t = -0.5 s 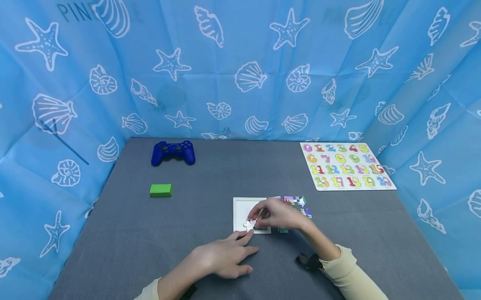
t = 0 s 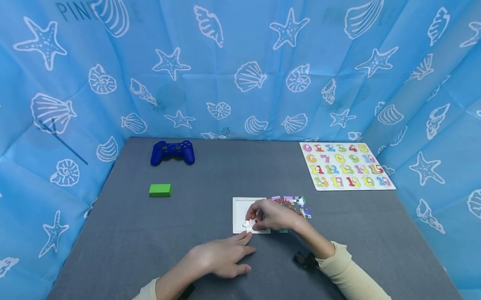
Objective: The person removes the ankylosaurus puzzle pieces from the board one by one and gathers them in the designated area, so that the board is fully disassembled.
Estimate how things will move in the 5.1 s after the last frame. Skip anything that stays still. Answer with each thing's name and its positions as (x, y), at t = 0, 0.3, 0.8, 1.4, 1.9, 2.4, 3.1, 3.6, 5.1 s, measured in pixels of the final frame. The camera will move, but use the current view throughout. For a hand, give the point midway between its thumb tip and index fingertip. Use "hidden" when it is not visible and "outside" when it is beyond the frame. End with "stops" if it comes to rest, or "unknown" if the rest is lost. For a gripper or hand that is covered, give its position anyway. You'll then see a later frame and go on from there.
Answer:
jigsaw piece with red and white picture and green edge: (250, 225) (249, 224) (250, 225) (272, 223) (294, 227) (296, 228) hidden hidden (296, 229)
teal and red corner jigsaw piece: hidden hidden hidden (261, 224) (261, 224) (261, 224) (261, 224) (261, 224) (307, 224)
right hand: (256, 225) (254, 225) (255, 225) (279, 220) (298, 223) (299, 221) (275, 224) (268, 224) (314, 221)

